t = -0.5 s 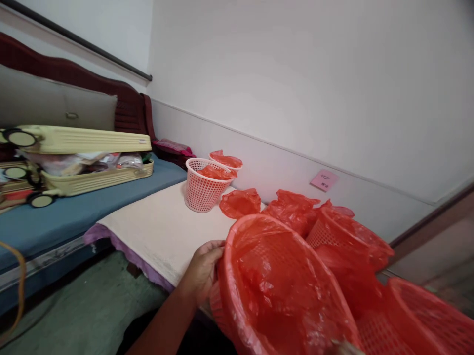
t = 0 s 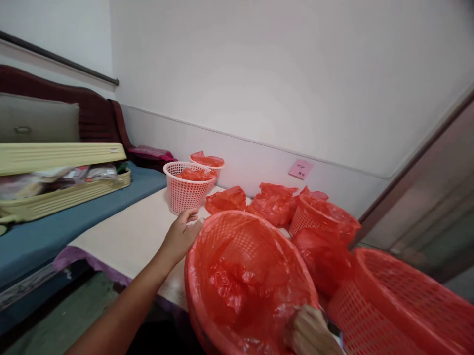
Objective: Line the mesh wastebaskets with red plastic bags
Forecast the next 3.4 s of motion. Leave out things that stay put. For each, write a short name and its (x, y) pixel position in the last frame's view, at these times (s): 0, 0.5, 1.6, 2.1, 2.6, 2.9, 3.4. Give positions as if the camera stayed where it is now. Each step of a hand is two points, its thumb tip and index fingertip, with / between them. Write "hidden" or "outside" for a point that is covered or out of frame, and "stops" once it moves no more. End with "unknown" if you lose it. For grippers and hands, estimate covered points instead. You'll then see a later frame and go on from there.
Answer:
red mesh basket with red liner: (248, 286) (250, 272) (239, 262) (260, 273) (244, 263) (233, 262) (254, 280)
left hand: (204, 219)/(202, 213) (213, 226)/(207, 231) (210, 225)/(203, 239) unknown

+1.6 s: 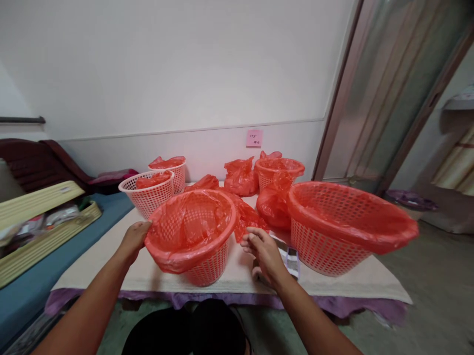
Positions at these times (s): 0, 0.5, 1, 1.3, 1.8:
right hand: (247, 234)/(246, 232) (237, 232)/(240, 235) (248, 229)/(249, 229) (249, 229)/(249, 231) (243, 212)/(246, 204)

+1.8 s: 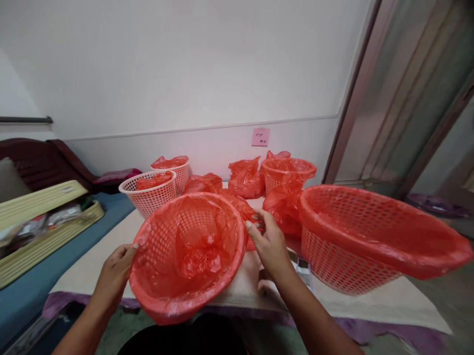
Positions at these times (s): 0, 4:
left hand: (140, 242)/(140, 253) (166, 279)/(165, 287)
right hand: (249, 221)/(251, 211) (230, 222)/(229, 228)

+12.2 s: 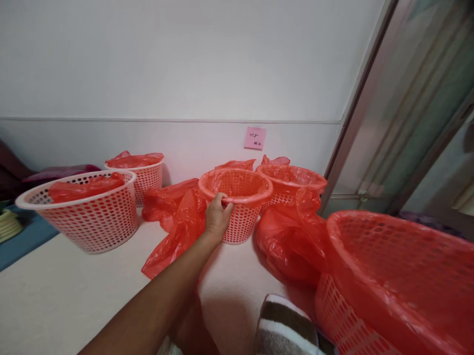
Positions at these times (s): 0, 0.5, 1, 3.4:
white mesh basket: (89, 212) (89, 212) (84, 215) (15, 308)
crumpled red plastic bag: (87, 188) (87, 188) (87, 188) (30, 271)
left hand: (232, 202)/(229, 200) (196, 231)/(194, 215) (63, 221)/(61, 204) (29, 258)/(29, 255)

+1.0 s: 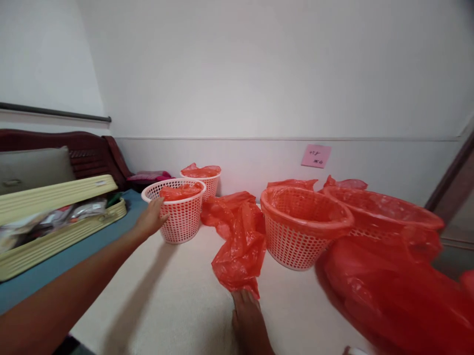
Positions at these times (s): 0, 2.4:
white mesh basket: (177, 211) (153, 270)
crumpled red plastic bag: (181, 192) (162, 246)
left hand: (169, 214)/(168, 201) (166, 238)/(162, 235)
right hand: (230, 299)/(230, 289) (254, 346)/(244, 335)

